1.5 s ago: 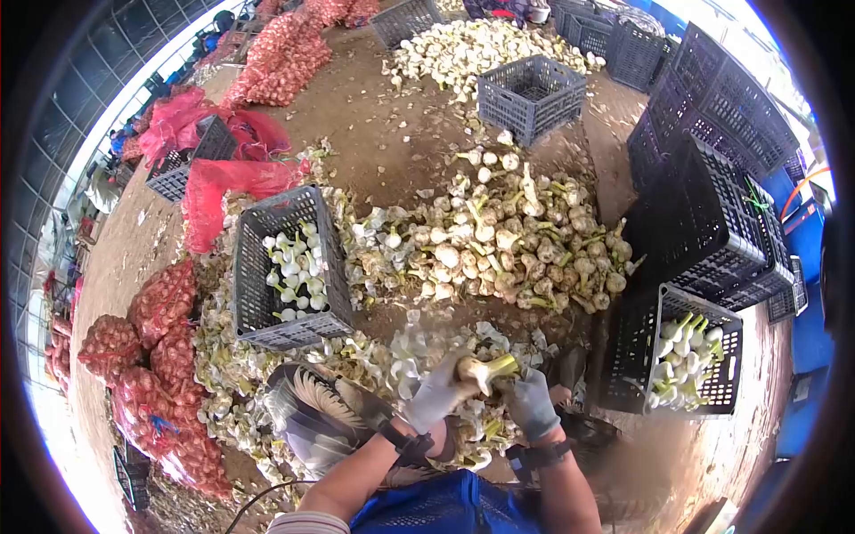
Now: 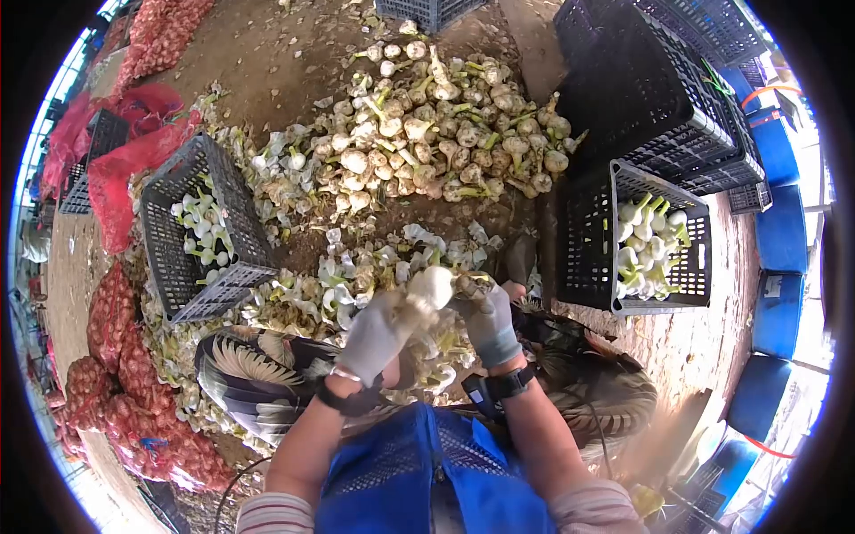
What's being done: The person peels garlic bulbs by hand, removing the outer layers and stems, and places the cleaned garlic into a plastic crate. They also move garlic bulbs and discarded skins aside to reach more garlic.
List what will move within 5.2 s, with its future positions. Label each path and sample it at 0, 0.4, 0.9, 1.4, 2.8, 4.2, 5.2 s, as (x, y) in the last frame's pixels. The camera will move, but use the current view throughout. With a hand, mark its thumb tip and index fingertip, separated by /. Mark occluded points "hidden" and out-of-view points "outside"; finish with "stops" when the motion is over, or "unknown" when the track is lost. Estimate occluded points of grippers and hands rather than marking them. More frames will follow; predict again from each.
garlic bulb with green stem: (430, 287) (447, 287) (434, 282) (667, 217) hidden hidden hidden
garlic bulb with green stem: hidden hidden hidden hidden (414, 296) (444, 307) hidden
left hand: (414, 313)/(411, 309) (420, 317)/(404, 298) (434, 301)/(428, 273) (400, 283)/(402, 288) (428, 321)/(411, 274) (424, 299)/(427, 285) (415, 292)/(413, 289)
right hand: (467, 282)/(455, 276) (477, 273)/(455, 270) (459, 273)/(455, 272) (606, 215)/(587, 193) (448, 293)/(439, 288) (455, 297)/(451, 284) (518, 223)/(521, 206)

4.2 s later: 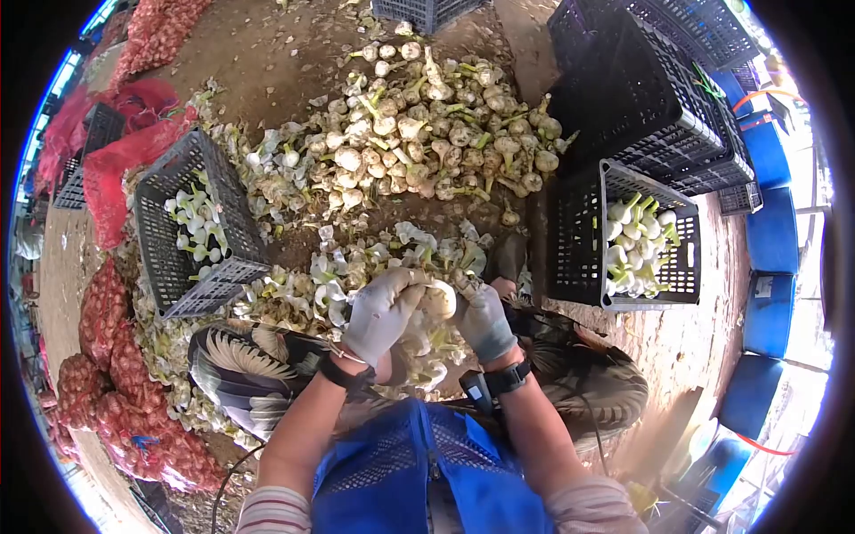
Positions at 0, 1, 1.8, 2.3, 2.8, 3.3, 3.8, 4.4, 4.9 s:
small garlic bulb with green stem: (509, 216) (507, 214) (433, 221) (398, 263) (386, 289) (396, 309) (403, 305) (413, 303) (416, 307)
left hand: (417, 291)/(420, 277) (407, 287)/(406, 284) (394, 277)/(391, 269) (406, 281)/(392, 250) (391, 289)/(392, 265) (378, 287)/(402, 283) (390, 299)/(396, 304) (410, 308)/(408, 283) (400, 314)/(403, 292)
right hand: (448, 291)/(443, 278) (508, 222)/(512, 204) (436, 238)/(435, 221) (411, 256)/(412, 251) (413, 287)/(404, 270) (430, 302)/(422, 280) (426, 305)/(418, 288) (441, 289)/(437, 281) (442, 288)/(436, 276)

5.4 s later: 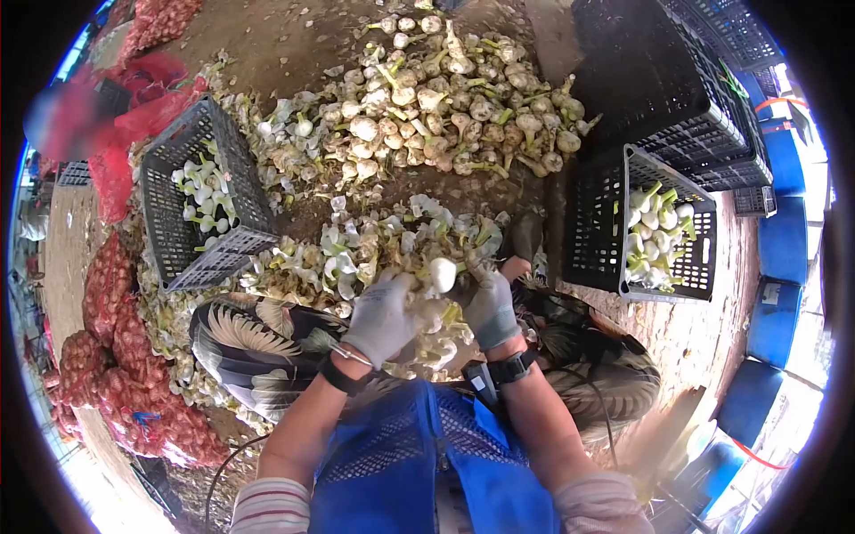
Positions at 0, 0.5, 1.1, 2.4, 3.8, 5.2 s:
small garlic bulb with green stem: (440, 275) (257, 195) hidden hidden hidden hidden
large garlic bulb with thick stem: hidden (497, 192) (436, 225) (431, 310) (464, 283) hidden
left hand: (432, 306)/(412, 286) (252, 208)/(274, 191) (432, 241)/(415, 197) (422, 282)/(440, 297) (453, 291)/(447, 286) (425, 262)/(414, 262)
right hand: (475, 261)/(459, 257) (491, 185)/(485, 185) (472, 202)/(466, 199) (457, 264)/(458, 232) (494, 254)/(470, 249) (480, 166)/(497, 157)

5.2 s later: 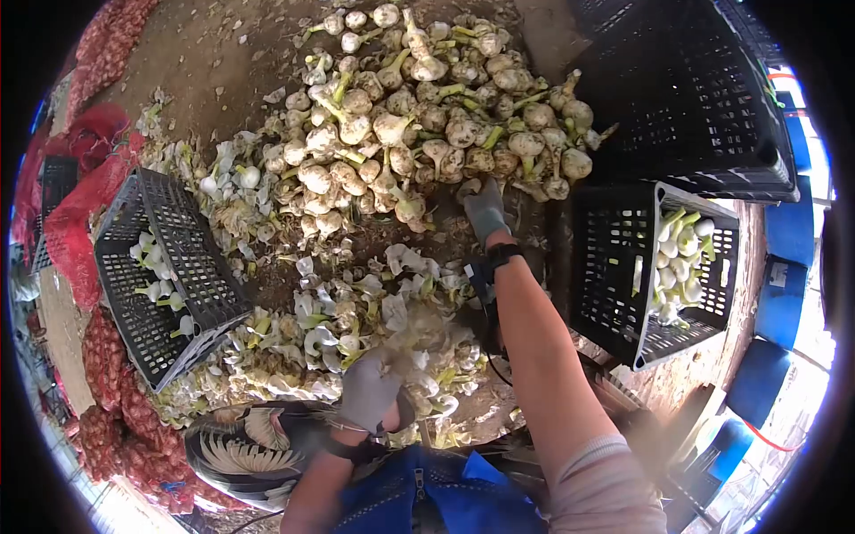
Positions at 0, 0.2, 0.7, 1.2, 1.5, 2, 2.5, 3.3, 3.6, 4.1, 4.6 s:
garlic bulb with long stem: (469, 192) (438, 239) (366, 383) (386, 411) (378, 420) (383, 416) (390, 459) (412, 427) (443, 372) (425, 405) (440, 402)
left hand: (409, 363)/(398, 358) (407, 356)/(384, 322) (389, 407)/(354, 375) (410, 461)/(378, 412) (390, 446)/(379, 412) (396, 448)/(381, 400) (363, 449)/(421, 443) (391, 429)/(395, 401) (377, 423)/(359, 393) (381, 422)/(387, 397) (413, 459)/(408, 443)
right hand: (466, 198)/(486, 180) (436, 252)/(447, 224) (432, 365)/(425, 342) (427, 418)/(412, 399) (426, 439)/(405, 424) (430, 427)/(410, 411) (442, 423)/(425, 413) (442, 417)/(436, 394) (476, 381)/(469, 368) (454, 418)/(455, 400) (474, 393)/(462, 382)

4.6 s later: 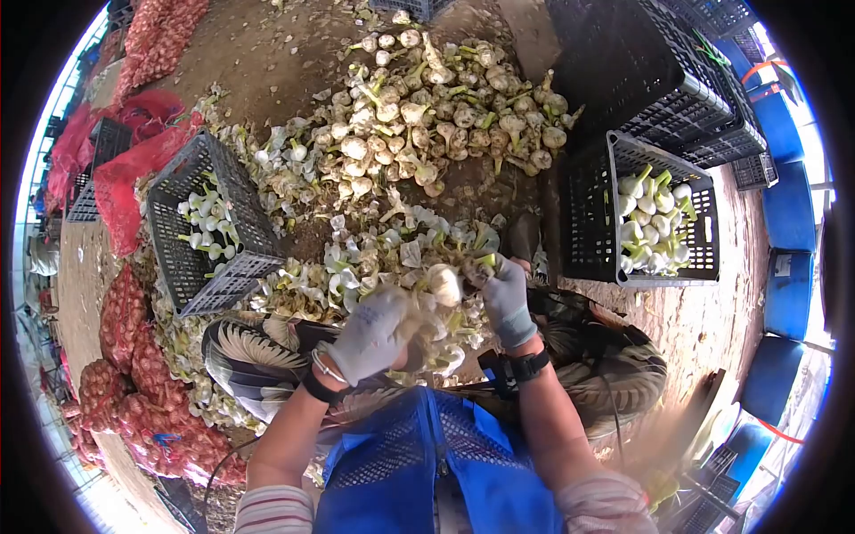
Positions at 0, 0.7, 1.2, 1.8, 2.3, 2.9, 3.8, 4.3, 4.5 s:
garlic bulb with long stem: (442, 284) (431, 288) (461, 267) (458, 268) (539, 245) hidden hidden hidden hidden
garlic bulb with green stem: (425, 174) (425, 174) (425, 174) (425, 174) (425, 174) (410, 157) (398, 272) (398, 273) (424, 283)
left hand: (416, 327)/(413, 307) (399, 299)/(412, 275) (404, 337)/(399, 331) (390, 287)/(408, 284) (418, 281)/(422, 282) (413, 274)/(412, 272) (405, 294)/(391, 251) (411, 295)/(397, 249) (423, 306)/(423, 262)
right hand: (469, 267)/(460, 260) (457, 278)/(453, 267) (487, 253)/(476, 250) (479, 258)/(454, 253) (557, 243)/(533, 225) (416, 173)/(419, 162) (429, 261)/(423, 257) (445, 294)/(437, 275) (453, 298)/(438, 277)

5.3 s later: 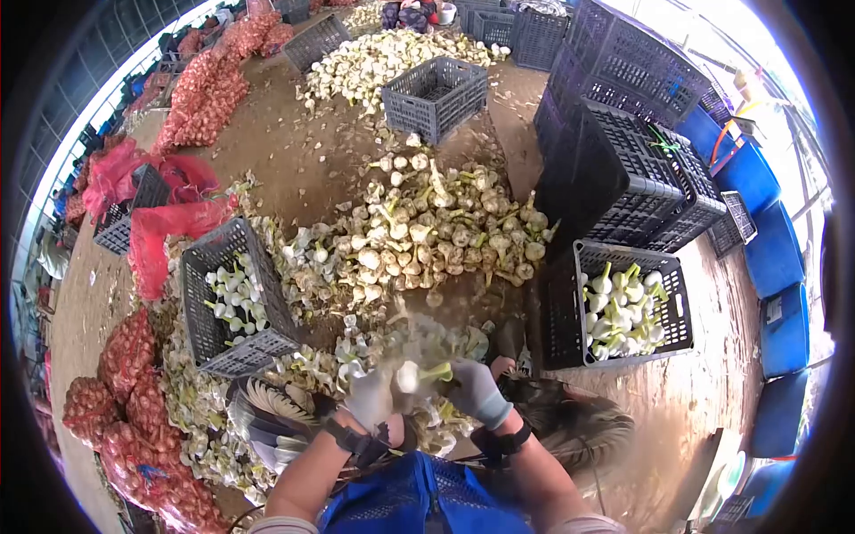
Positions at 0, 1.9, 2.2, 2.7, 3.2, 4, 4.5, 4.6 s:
garlic bulb with green stem: (409, 376) (447, 353) (436, 355) (560, 298) hidden hidden hidden hidden
small brownish garlic bulb: (434, 299) (434, 299) (434, 299) (434, 299) (428, 297) (406, 367) stops
left hand: (407, 365)/(417, 360) (431, 374)/(430, 384) (420, 369)/(437, 374) (387, 347)/(388, 338) (402, 347)/(402, 343) (410, 378)/(401, 349) (413, 382)/(410, 356) (408, 378)/(412, 356)
right hand: (439, 388)/(428, 366) (462, 360)/(455, 349) (459, 349)/(440, 344) (586, 327)/(571, 312) (432, 303)/(429, 293) (421, 359)/(421, 367) (425, 375)/(418, 362) (425, 377)/(418, 362)

